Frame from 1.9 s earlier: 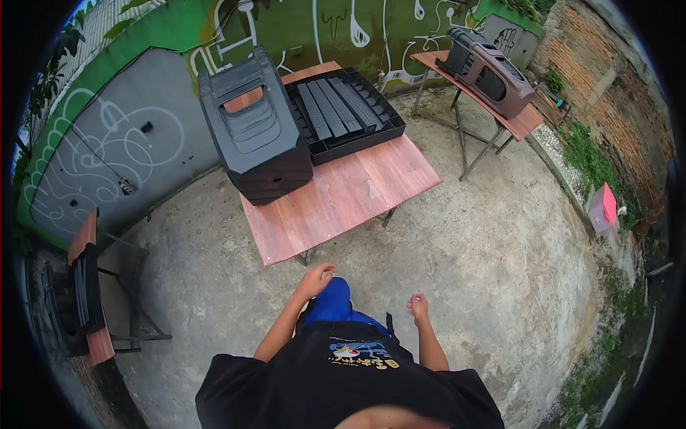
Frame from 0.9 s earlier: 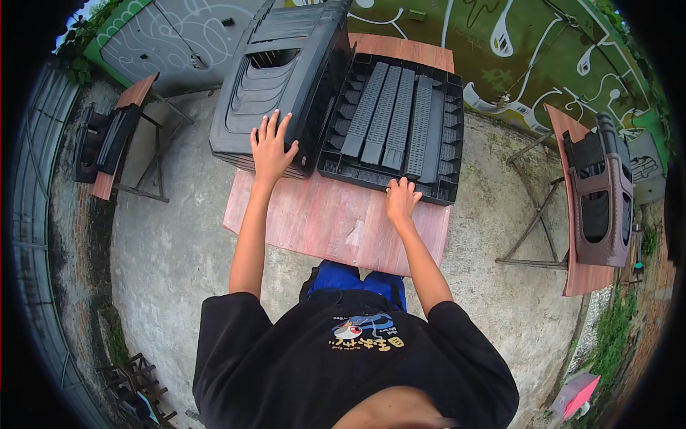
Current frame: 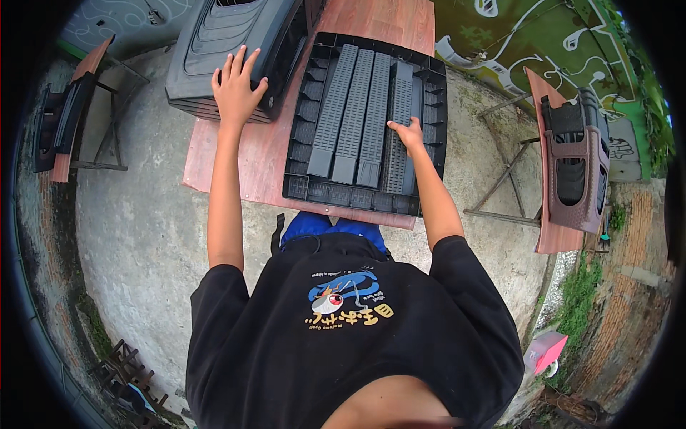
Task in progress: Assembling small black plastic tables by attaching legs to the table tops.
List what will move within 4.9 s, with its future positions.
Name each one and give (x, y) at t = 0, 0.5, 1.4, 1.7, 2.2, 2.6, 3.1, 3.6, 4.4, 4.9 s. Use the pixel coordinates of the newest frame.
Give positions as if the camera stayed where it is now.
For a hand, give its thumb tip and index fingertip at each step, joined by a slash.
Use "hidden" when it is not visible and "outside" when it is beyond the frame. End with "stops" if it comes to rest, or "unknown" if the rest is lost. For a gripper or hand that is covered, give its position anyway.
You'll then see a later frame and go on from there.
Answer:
black woven-pattern table leg: (399, 127) (451, 188) (506, 236) (495, 250) (496, 222) (488, 230) (488, 201) (495, 209) (499, 238) (498, 221)
stack of dark gray plastic stools: (241, 48) (247, 64) stops
left hand: (262, 79)/(258, 49) (373, 156)/(392, 117) (442, 227)/(464, 196) (385, 222)/(407, 198) (374, 217)/(388, 201) (373, 218)/(387, 201) (374, 216)/(387, 200) (374, 217)/(387, 202) (444, 229)/(475, 202) (386, 215)/(394, 203)
right hand: (392, 122)/(413, 119) (467, 166)/(443, 172) (528, 239)/(539, 236) (509, 246)/(527, 250) (502, 212)/(526, 216) (491, 220)/(508, 219) (488, 189)/(512, 192) (490, 195)/(520, 199) (516, 239)/(541, 232) (516, 216)/(534, 206)

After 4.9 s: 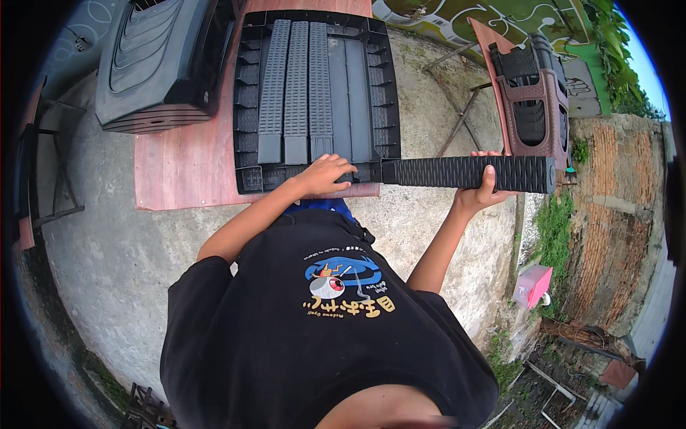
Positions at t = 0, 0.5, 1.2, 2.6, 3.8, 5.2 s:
black woven-pattern table leg: (469, 173) (478, 205) (485, 187) (466, 160) (454, 148) outside
left hand: (348, 185)/(354, 171) (399, 216)/(442, 166) (424, 204)/(454, 171) (333, 154)/(340, 140) (330, 190)/(342, 182) (300, 103)/(294, 83)
right hand: (488, 166)/(505, 153) (520, 241)/(524, 187) (520, 205)/(537, 156) (488, 156)/(520, 149) (449, 149)/(488, 142) outside

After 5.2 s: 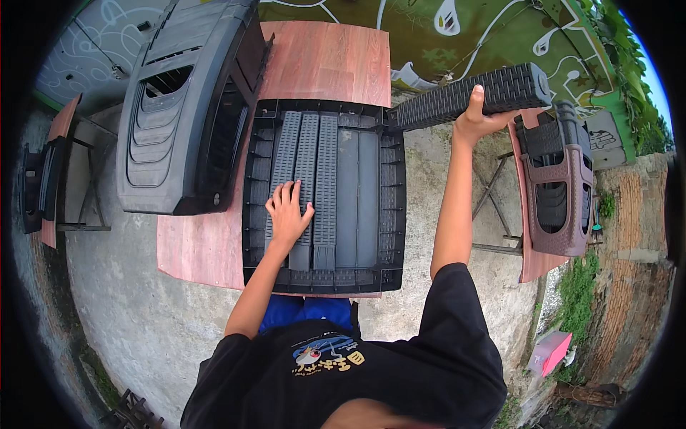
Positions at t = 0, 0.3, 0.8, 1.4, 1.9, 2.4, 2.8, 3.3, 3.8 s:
black woven-pattern table leg: (469, 98) (446, 76) (441, 73) (438, 76) (433, 73) (432, 76) (423, 80) stops
black woven-pattern table leg: (326, 191) (326, 191) (326, 191) (326, 191) (326, 191) (326, 191) (326, 191) (326, 189) (338, 197)
left hand: (308, 206)/(304, 185) (309, 203)/(303, 181) (310, 205)/(303, 184) (330, 149)/(328, 131) (333, 141)/(331, 126) (336, 140)/(334, 124) (315, 160)/(303, 139) (293, 231)/(288, 203) (290, 228)/(284, 205)
right hand: (478, 88)/(512, 86) (449, 63)/(480, 59) (445, 58)/(479, 60) (440, 62)/(470, 59) (437, 60)/(467, 56) (437, 60)/(469, 62) (417, 108)/(446, 100) (320, 213)/(342, 204) (351, 215)/(359, 199)

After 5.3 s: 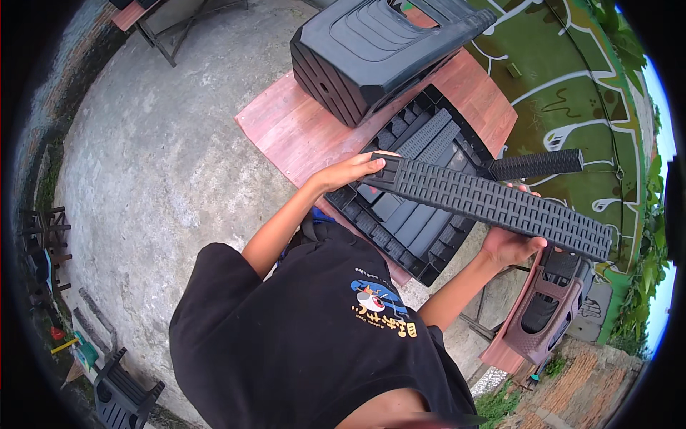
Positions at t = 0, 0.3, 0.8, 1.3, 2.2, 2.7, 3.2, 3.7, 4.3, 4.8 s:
black woven-pattern table leg: (485, 202) (448, 200) (419, 193) (450, 151) (317, 155) (331, 146) (324, 159) (330, 157) (358, 136) (373, 140)
left hand: (386, 163)/(398, 159) (352, 176)/(356, 172) (327, 169)/(330, 156) (376, 203)/(400, 143) (347, 189)/(342, 144) (355, 189)/(352, 154) (354, 199)/(357, 155) (357, 205)/(360, 165) (348, 190)/(345, 177) (357, 194)/(355, 167)
right hand: (543, 247)/(550, 197) (458, 210)/(486, 180) (407, 203)/(450, 181) (430, 193)/(451, 129) (432, 167)/(446, 150) (399, 177)/(407, 158) (385, 175)/(392, 156) (392, 175)/(394, 148) (370, 199)/(432, 118) (383, 182)/(417, 135)

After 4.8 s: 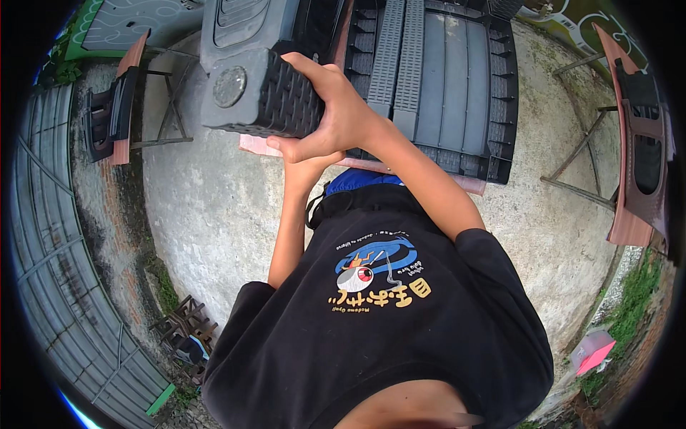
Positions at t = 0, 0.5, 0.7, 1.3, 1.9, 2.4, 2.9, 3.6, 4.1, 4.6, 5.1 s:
black woven-pattern table leg: (281, 101) (268, 108) (281, 144) (230, 150) (299, 133) (267, 126) (279, 136) (294, 151) (291, 143) (302, 136) (303, 136)
left hand: (339, 144)/(321, 121) (345, 131)/(325, 112) (354, 142)/(333, 121) (315, 128)/(293, 120) (363, 161)/(339, 126) (348, 152)/(324, 126) (336, 147)/(319, 128) (345, 144)/(309, 114) (342, 141)/(314, 115) (348, 167)/(337, 139) (347, 162)/(344, 140)
right hand: (277, 147)/(262, 80) (271, 152)/(252, 96) (302, 180)/(270, 116) (232, 171)/(214, 117) (309, 169)/(287, 107) (269, 167)/(245, 102) (171, 220)/(198, 154) (176, 199)/(213, 153) (200, 184)/(221, 144) (412, 78)/(431, 62) (399, 103)/(434, 70)

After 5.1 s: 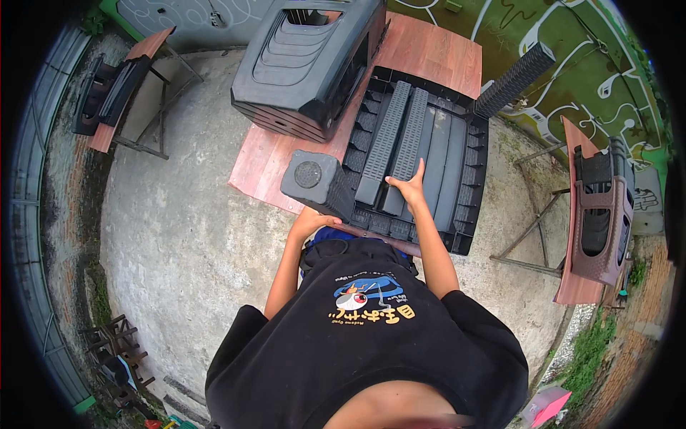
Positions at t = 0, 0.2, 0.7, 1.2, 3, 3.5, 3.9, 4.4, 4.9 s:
black woven-pattern table leg: (406, 150) (428, 154) (575, 294) (628, 351) (512, 249) (544, 279) (553, 273) (559, 267) (553, 269)
left hand: (338, 222)/(337, 202) (337, 217)/(328, 199) (427, 275)/(414, 242) (514, 285)/(519, 257) (427, 224)/(421, 204) (536, 264)/(548, 215) (546, 263)/(550, 221) (549, 269)/(551, 230) (545, 259)/(545, 219)
right hand: (386, 180)/(419, 156) (403, 181)/(428, 165) (478, 259)/(496, 216) (576, 295)/(590, 249) (485, 228)/(506, 208) (482, 247)/(516, 222) (484, 249)/(511, 224) (540, 256)/(555, 228) (653, 282)/(654, 190)

